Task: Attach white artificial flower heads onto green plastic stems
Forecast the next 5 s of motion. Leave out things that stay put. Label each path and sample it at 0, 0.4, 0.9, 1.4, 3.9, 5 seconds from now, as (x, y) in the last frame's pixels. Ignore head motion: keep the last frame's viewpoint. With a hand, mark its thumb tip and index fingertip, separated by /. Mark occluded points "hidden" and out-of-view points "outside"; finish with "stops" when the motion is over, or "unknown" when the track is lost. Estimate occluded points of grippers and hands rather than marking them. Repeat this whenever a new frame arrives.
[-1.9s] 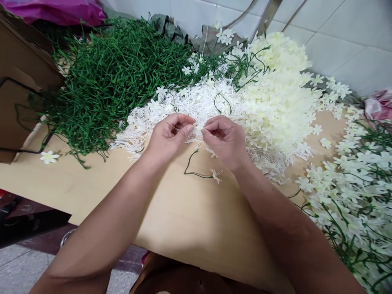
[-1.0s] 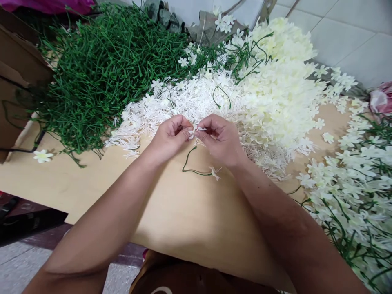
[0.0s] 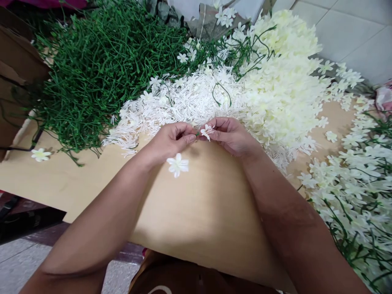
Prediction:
white flower head: (206, 131) (203, 132) (194, 138) (198, 138) hidden hidden
green forked plastic stem: (222, 91) (222, 91) (222, 91) (222, 91) (222, 91) (171, 126)
left hand: (199, 140)/(194, 140) (201, 138)/(193, 141) (196, 133)/(188, 138) (200, 134)/(190, 140) (204, 131)/(196, 142) (186, 132)/(182, 138)
right hand: (207, 135)/(207, 131) (202, 135)/(206, 133) (189, 141)/(200, 137) (196, 143)/(200, 137) (270, 76)/(262, 89) (201, 139)/(194, 138)

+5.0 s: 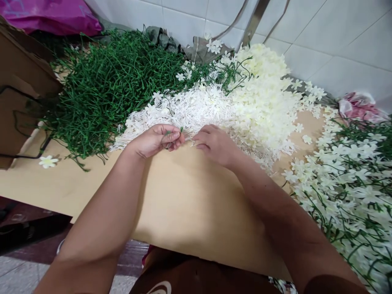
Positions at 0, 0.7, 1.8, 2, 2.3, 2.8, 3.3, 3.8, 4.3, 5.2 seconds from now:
green forked plastic stem: (173, 132) (192, 175) (192, 175) (192, 175) (192, 175) (192, 175) (192, 175) (192, 175) (192, 175) (195, 164)
white flower head: (211, 140) (211, 140) (197, 125) (197, 126) (198, 128) (197, 129) (199, 129) (201, 129) (201, 126) (209, 131)
left hand: (186, 136)/(183, 142) (204, 138)/(206, 137) (199, 120)/(191, 125) (200, 122)/(191, 126) (200, 125)/(193, 126) (201, 127)/(194, 125) (201, 126)/(198, 125) (202, 128)/(199, 125) (204, 125)/(196, 123) (194, 150)/(195, 149)
right hand: (198, 143)/(192, 143) (229, 106)/(230, 107) (199, 124)/(203, 128) (197, 126)/(201, 129) (199, 126)/(201, 130) (199, 130)/(202, 133) (201, 127)/(203, 131) (203, 122)/(203, 131) (200, 128)/(202, 126) (211, 129)/(210, 130)

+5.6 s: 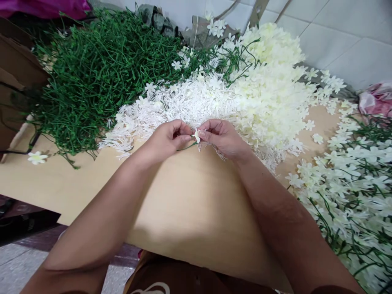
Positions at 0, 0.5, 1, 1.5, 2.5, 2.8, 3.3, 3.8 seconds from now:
left hand: (193, 140)/(189, 138) (200, 135)/(191, 131) (198, 137)/(189, 133) (198, 138)/(190, 135) (196, 131)/(191, 139) (194, 133)/(191, 140) (193, 134)/(191, 142) (197, 132)/(190, 140)
right hand: (197, 134)/(199, 135) (199, 130)/(203, 131) (189, 136)/(198, 137) (187, 139)/(199, 137) (191, 135)/(201, 133) stops

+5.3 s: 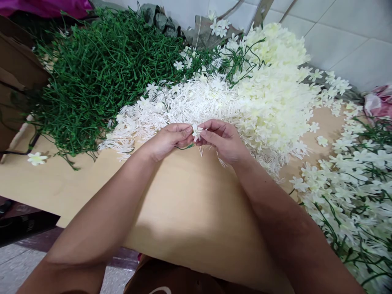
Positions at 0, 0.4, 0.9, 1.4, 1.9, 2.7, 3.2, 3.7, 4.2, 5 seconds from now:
green forked plastic stem: (186, 146) (188, 150) (189, 153) (186, 192) stops
white flower head: (197, 132) (197, 137) (197, 141) (203, 188) stops
white flower head: hidden hidden hidden hidden hidden (192, 122) (197, 129) (198, 127) (193, 124) (195, 126)
left hand: (202, 129)/(189, 143) (207, 133)/(188, 143) (207, 138)/(189, 148) (160, 113)/(159, 105) (159, 113)/(160, 111) (189, 116)/(191, 117) (199, 126)/(198, 126) (203, 123)/(192, 131) (195, 123)/(186, 126) (200, 127)/(193, 128)
right hand: (198, 133)/(199, 132) (195, 140)/(202, 136) (197, 143)/(202, 141) (203, 145)/(205, 148) (211, 156)/(207, 159) (202, 125)/(202, 130) (200, 130)/(202, 132) (195, 130)/(202, 130) (205, 123)/(210, 123) (201, 125)/(207, 128)

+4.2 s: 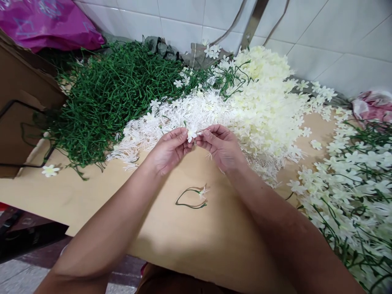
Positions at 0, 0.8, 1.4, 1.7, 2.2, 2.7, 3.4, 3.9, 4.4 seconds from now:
white flower head: (192, 134) (193, 136) (190, 138) (191, 138) (189, 139) (189, 141) (188, 142) (187, 143) (190, 142)
left hand: (193, 133)/(186, 136) (198, 136)/(192, 138) (193, 138)/(192, 143) (193, 138)/(191, 142) (192, 139)/(191, 141) (191, 140)/(195, 141) (193, 141)/(195, 143) (192, 142)/(192, 144) (192, 144)/(192, 146)
right hand: (202, 133)/(207, 133) (198, 135)/(205, 137) (195, 136)/(201, 140) (199, 136)/(202, 140) (197, 141)/(198, 143) (197, 141)/(197, 143) (197, 140)/(198, 144) (200, 142)/(200, 145) (200, 141)/(199, 146)

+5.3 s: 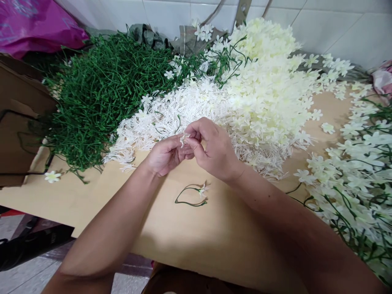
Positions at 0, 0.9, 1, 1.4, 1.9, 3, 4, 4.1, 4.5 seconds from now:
green forked plastic stem: (188, 194) (187, 152) (182, 159) (194, 151) (178, 128) (175, 148) hidden hidden hidden
white flower head: (203, 189) (193, 151) (184, 139) hidden hidden hidden hidden hidden hidden
white flower head: (183, 139) (201, 128) (204, 125) (204, 125) (196, 129) (186, 137) (190, 140) stops
left hand: (190, 139)/(188, 143) (189, 159)/(185, 160) (180, 147)/(176, 147) (193, 157)/(189, 156) (185, 135)/(180, 134) (192, 133)/(180, 147) (196, 140)/(182, 151) stops
right hand: (190, 138)/(186, 137) (193, 125)/(199, 128) (196, 120)/(203, 125) (195, 121)/(204, 125) (197, 126)/(200, 127) (182, 137)/(194, 135) (185, 144)/(197, 140) stops

